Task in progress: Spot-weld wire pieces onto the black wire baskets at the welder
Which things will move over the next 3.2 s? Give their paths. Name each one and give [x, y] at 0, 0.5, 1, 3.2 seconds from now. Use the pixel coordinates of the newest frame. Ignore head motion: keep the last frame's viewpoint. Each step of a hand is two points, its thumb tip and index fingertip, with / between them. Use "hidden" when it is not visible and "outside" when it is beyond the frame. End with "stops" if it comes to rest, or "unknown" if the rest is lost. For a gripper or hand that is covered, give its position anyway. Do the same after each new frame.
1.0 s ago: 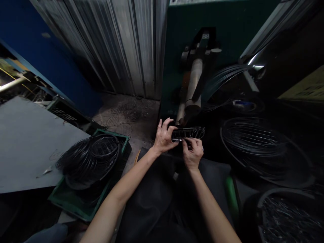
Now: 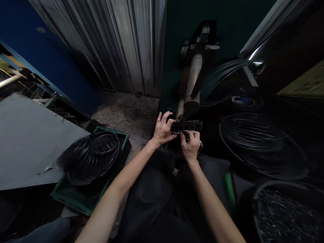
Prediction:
black wire basket: [186, 127] [186, 127] [185, 127] [178, 170]
left hand: [176, 132]/[175, 122] [176, 132]/[175, 122] [176, 132]/[175, 122] [166, 155]/[164, 140]
right hand: [183, 133]/[182, 131] [182, 133]/[181, 132] [181, 133]/[180, 131] [272, 233]/outside

